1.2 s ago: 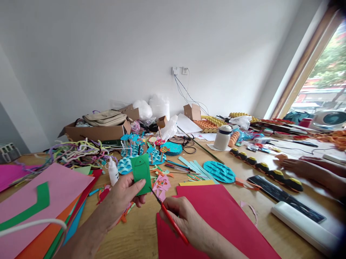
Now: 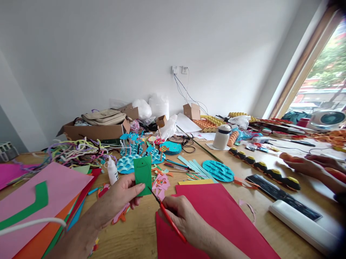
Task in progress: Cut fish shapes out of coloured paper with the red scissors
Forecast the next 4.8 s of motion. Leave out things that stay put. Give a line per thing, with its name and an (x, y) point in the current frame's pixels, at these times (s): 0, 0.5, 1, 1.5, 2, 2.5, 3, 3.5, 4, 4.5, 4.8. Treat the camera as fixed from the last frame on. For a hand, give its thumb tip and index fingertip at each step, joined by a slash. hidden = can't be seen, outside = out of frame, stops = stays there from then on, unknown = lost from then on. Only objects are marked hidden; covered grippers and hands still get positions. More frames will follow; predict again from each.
green paper with fish outline: (143, 176) (145, 177) (144, 178) (144, 176) (145, 177) (145, 179) (145, 180) stops
left hand: (148, 184)/(145, 190) (151, 185)/(148, 190) (150, 182)/(151, 186) (150, 180)/(150, 177) (153, 180)/(150, 178) (155, 183)/(149, 186) (155, 184)/(148, 189) (156, 184)/(151, 190) (158, 185)/(154, 192) (159, 186)/(153, 192) (157, 184)/(152, 190)
right hand: (158, 210)/(171, 220) (158, 211)/(170, 220) (157, 211)/(170, 221) (155, 208)/(162, 222) (161, 206)/(158, 222) (160, 204)/(157, 221) (158, 203)/(158, 221) (157, 206)/(159, 220) (155, 204)/(162, 220) stops

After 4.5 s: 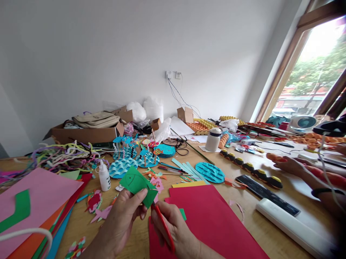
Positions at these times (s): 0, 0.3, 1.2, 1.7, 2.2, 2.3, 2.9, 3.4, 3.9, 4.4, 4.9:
green paper with fish outline: (139, 186) (139, 186) (140, 188) (139, 190) (140, 192) stops
left hand: (152, 189)/(147, 196) (150, 188)/(145, 194) (148, 189)/(143, 197) (146, 186)/(142, 195) (147, 189)/(141, 199) (147, 188)/(142, 198) (147, 189)/(142, 198) (147, 188)/(142, 197) (147, 187)/(141, 196) stops

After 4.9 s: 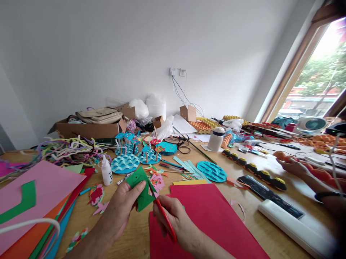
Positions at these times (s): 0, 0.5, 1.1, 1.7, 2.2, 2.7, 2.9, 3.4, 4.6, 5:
green paper with fish outline: (141, 189) (141, 190) (140, 191) (142, 192) (141, 193) (141, 194) (142, 196) (141, 195) (141, 198) (139, 198)

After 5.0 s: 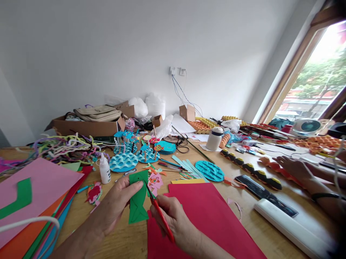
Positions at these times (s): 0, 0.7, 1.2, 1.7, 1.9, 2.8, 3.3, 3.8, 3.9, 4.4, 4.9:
green paper with fish outline: (138, 196) (140, 196) (141, 195) (140, 195) (140, 195) (140, 199) (139, 199) (139, 201) (139, 201) (139, 202) (138, 204)
left hand: (147, 182)/(148, 185) (146, 180)/(149, 177) (147, 180)/(150, 175) (147, 180)/(149, 174) (147, 179)/(149, 173) (149, 182)/(150, 177) (148, 180)/(149, 177) (148, 182)/(151, 177) (148, 183)/(151, 177) (149, 182)/(149, 183) (149, 183)/(151, 182)

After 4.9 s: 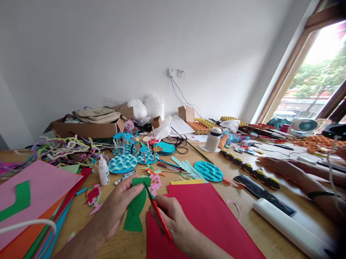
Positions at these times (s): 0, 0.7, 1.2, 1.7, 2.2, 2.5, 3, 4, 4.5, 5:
red-handled scissors: (157, 210) (158, 210) (157, 210) (157, 210) (157, 210) (170, 189) (170, 186) (163, 185) (165, 184) (155, 221)
green paper with fish outline: (136, 204) (137, 206) (136, 207) (135, 209) (135, 209) (138, 201) (147, 210) (126, 187) (125, 192) (116, 198)
left hand: (147, 184)/(149, 183) (148, 184)/(148, 188) (148, 185)/(148, 188) (148, 185)/(149, 188) (148, 186)/(147, 188) (148, 181)/(146, 185) (152, 199)/(152, 190) (143, 185)/(140, 198) (143, 189)/(142, 202) unknown
right hand: (149, 205)/(159, 218) (150, 205)/(158, 219) (150, 208)/(156, 219) (150, 208)/(157, 219) (148, 205)/(156, 219) (163, 180)/(166, 192) (157, 196)/(163, 186) (148, 184)/(155, 182) (149, 190)/(156, 185) (143, 213)/(148, 226)

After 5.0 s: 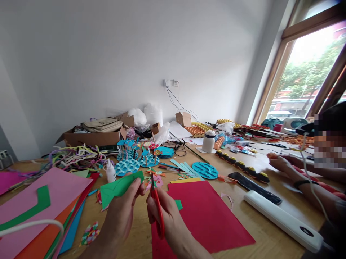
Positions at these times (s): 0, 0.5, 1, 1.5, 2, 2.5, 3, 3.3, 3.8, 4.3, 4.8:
red-handled scissors: (156, 201) (152, 209) (153, 209) (154, 209) (155, 210) (157, 214) (157, 214) (157, 214) (158, 214) stops
green paper with fish outline: (127, 186) (120, 190) (121, 191) (122, 191) (124, 188) (125, 188) (126, 189) (127, 189) (127, 187) (127, 184) (130, 185)
right hand: (147, 195)/(151, 206) (147, 204)/(151, 216) (147, 204)/(151, 217) (148, 204)/(155, 216) (150, 204)/(157, 218) (149, 208)/(153, 220) (150, 207)/(154, 220) (149, 208)/(156, 221) (149, 206)/(157, 221) (149, 204)/(157, 220) (152, 205)/(157, 222)

